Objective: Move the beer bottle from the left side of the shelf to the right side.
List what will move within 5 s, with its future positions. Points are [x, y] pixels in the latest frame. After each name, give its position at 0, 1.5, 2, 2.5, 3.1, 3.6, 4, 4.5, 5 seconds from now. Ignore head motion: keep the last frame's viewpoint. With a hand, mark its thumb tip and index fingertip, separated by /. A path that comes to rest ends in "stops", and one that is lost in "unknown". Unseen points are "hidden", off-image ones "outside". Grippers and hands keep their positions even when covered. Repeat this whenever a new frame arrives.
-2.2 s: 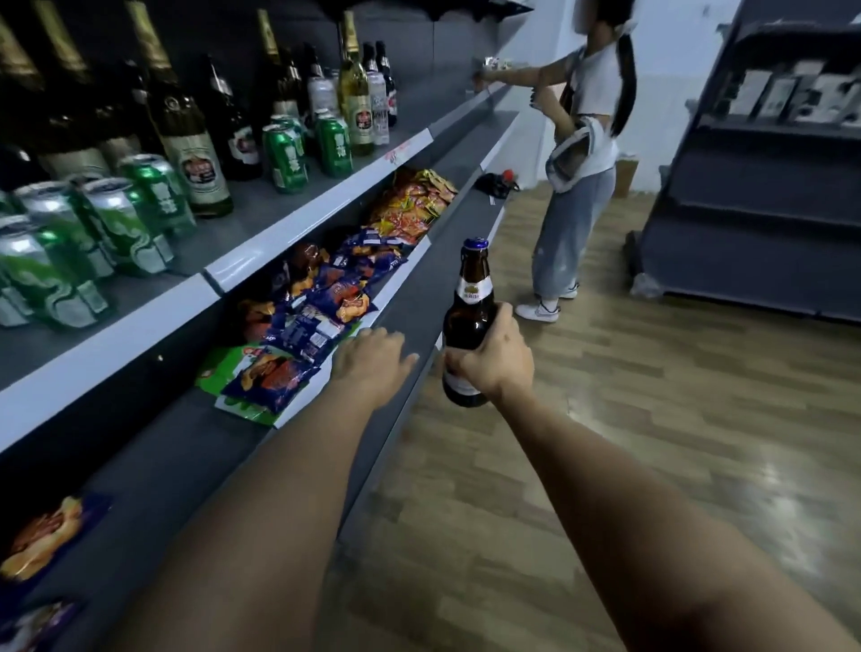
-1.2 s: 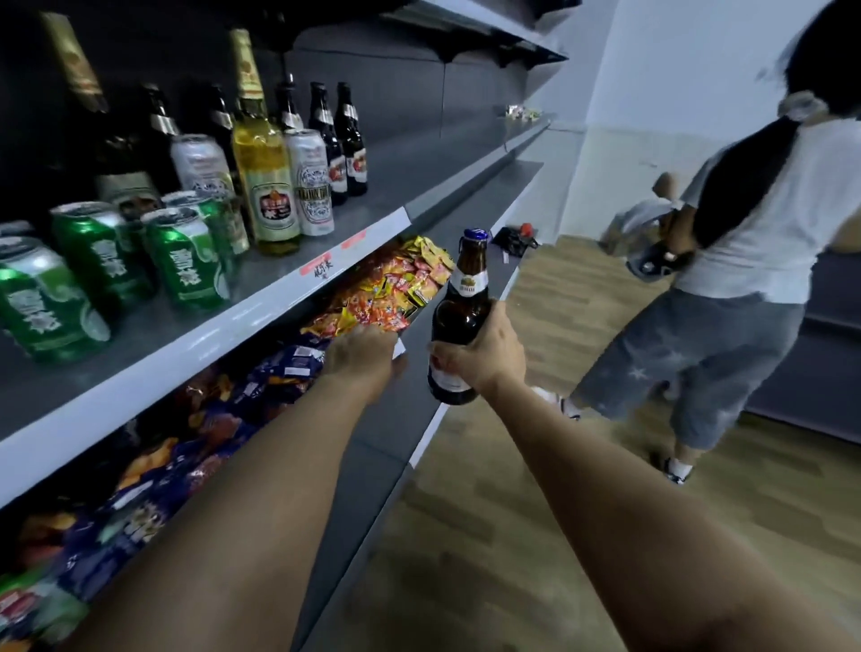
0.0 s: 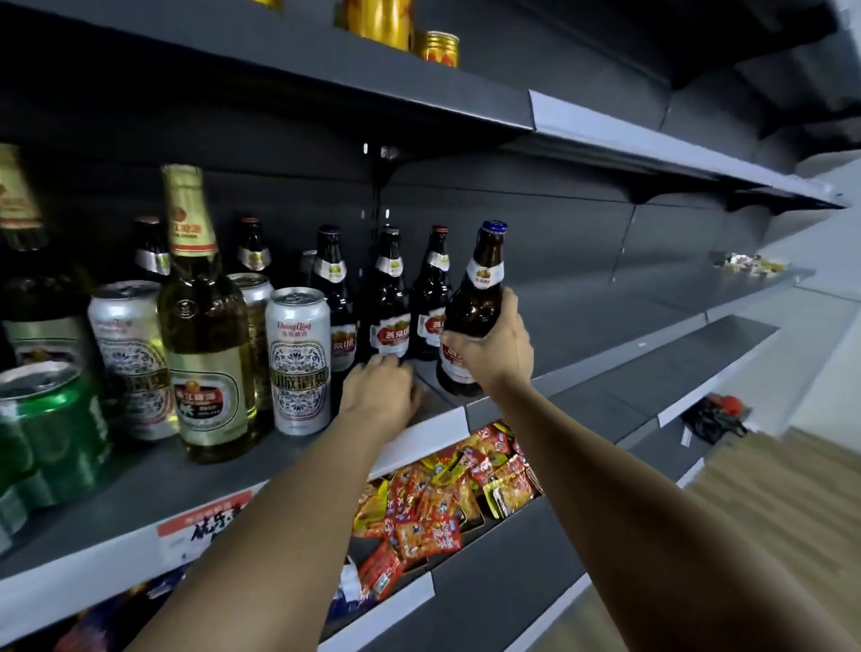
dark beer bottle with blue cap: [472, 312] [453, 322] stops
left hand: [424, 377]/[405, 371] [264, 553]/[218, 543] unknown
right hand: [444, 331]/[493, 290] [311, 514]/[306, 447] unknown

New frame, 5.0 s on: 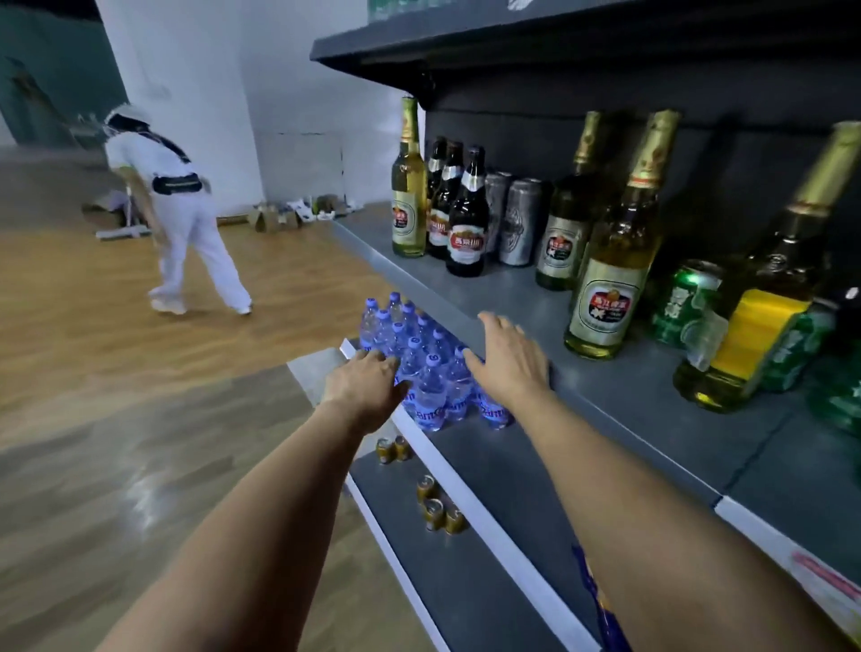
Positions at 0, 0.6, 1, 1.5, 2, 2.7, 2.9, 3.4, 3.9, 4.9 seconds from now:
dark beer bottle with blue cap: [467, 219] [467, 219] [468, 217] [474, 220] [480, 235] outside hidden hidden hidden hidden
left hand: [411, 375]/[395, 360] [406, 266]/[403, 261] [439, 254]/[438, 244] [446, 256]/[447, 247] [456, 286]/[465, 283] outside outside unknown
right hand: [465, 345]/[482, 315] [437, 246]/[481, 214] [445, 229]/[501, 198] [450, 232]/[501, 207] [456, 252]/[514, 233] outside unknown

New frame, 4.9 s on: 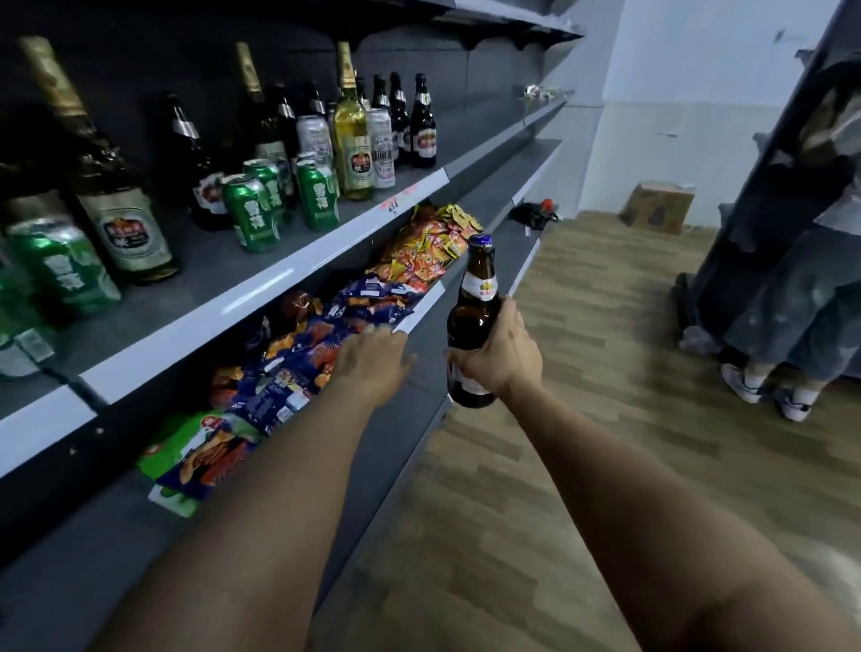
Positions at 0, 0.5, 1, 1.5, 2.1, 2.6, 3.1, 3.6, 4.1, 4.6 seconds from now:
dark beer bottle with blue cap: [475, 325] [435, 203] [439, 136] [420, 118] [413, 129] [424, 127] hidden hidden hidden hidden
left hand: [415, 350]/[398, 342] [395, 237]/[383, 239] [411, 191]/[402, 190] [416, 177]/[405, 174] [406, 178]/[388, 183] [378, 228]/[356, 241] [337, 409]/[312, 437] [151, 644]/outside unknown
right hand: [449, 349]/[492, 318] [417, 226]/[449, 198] [423, 157]/[449, 129] [406, 135]/[425, 106] [397, 149]/[414, 116] [388, 180]/[400, 160] [314, 355]/[277, 328] [151, 607]/[19, 612] outside unknown

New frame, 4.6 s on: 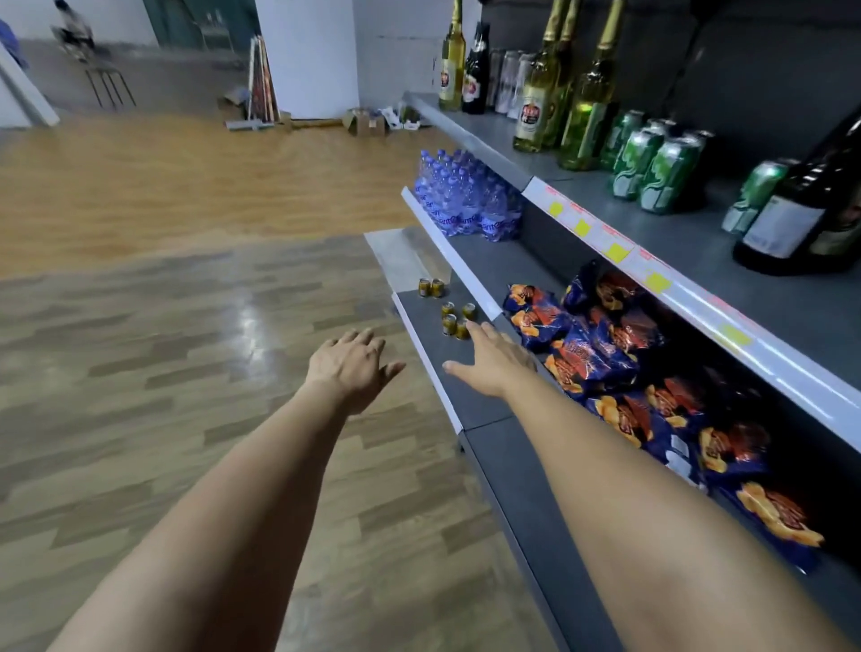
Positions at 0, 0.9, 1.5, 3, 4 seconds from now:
left hand: [401, 358]/[382, 337] [410, 201]/[397, 192] [414, 141]/[412, 133] [456, 91]/[451, 76] [451, 84]/[454, 86]
right hand: [445, 360]/[470, 316] [437, 191]/[457, 169] [445, 123]/[472, 108] [465, 83]/[498, 69] [469, 86]/[494, 73]

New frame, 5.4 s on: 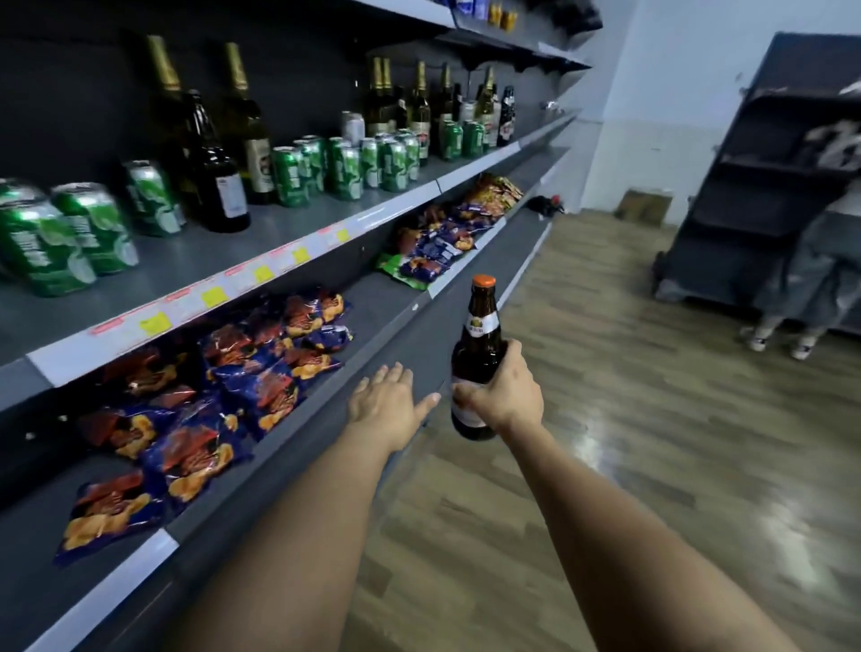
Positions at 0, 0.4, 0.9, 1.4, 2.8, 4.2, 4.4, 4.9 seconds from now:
dark beer bottle with orange cap: [478, 360] [507, 288] [572, 249] [601, 207] [572, 135] [516, 114] stops
left hand: [435, 392]/[405, 363] [467, 305]/[446, 291] [543, 265]/[524, 261] [575, 224]/[558, 222] [553, 151]/[540, 148] [515, 133]/[504, 131] [519, 135]/[508, 131] [525, 153]/[514, 151]
right hand: [452, 385]/[492, 359] [489, 309]/[523, 297] [555, 265]/[581, 256] [585, 223]/[605, 215] [563, 146]/[571, 138] [515, 122]/[515, 110] [523, 123]/[523, 117] [528, 150]/[518, 148]

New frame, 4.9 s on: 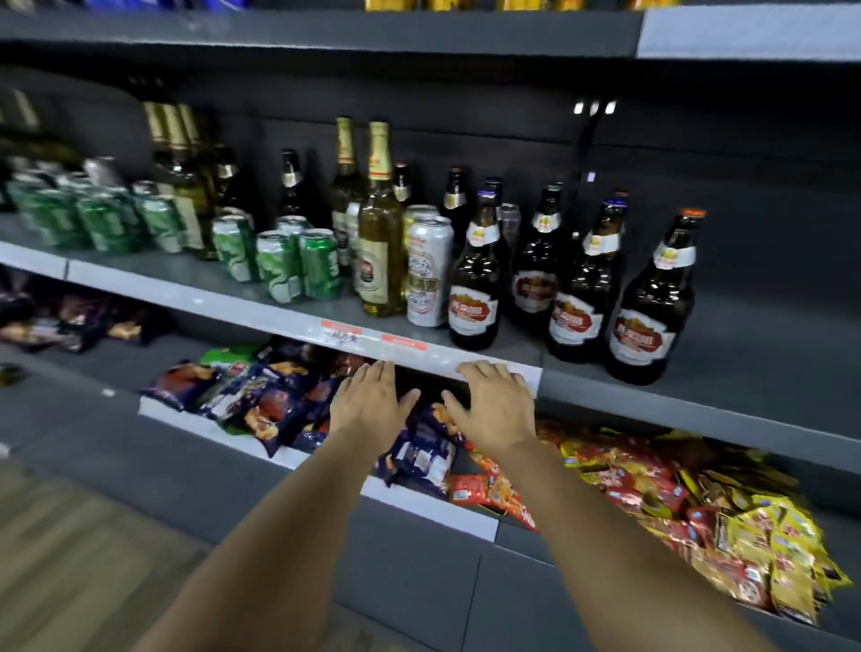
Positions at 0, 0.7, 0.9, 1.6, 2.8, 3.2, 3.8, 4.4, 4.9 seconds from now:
left hand: [413, 385]/[383, 354] outside outside outside outside outside outside outside outside
right hand: [443, 390]/[454, 367] [34, 442]/[63, 393] outside outside outside outside outside outside outside

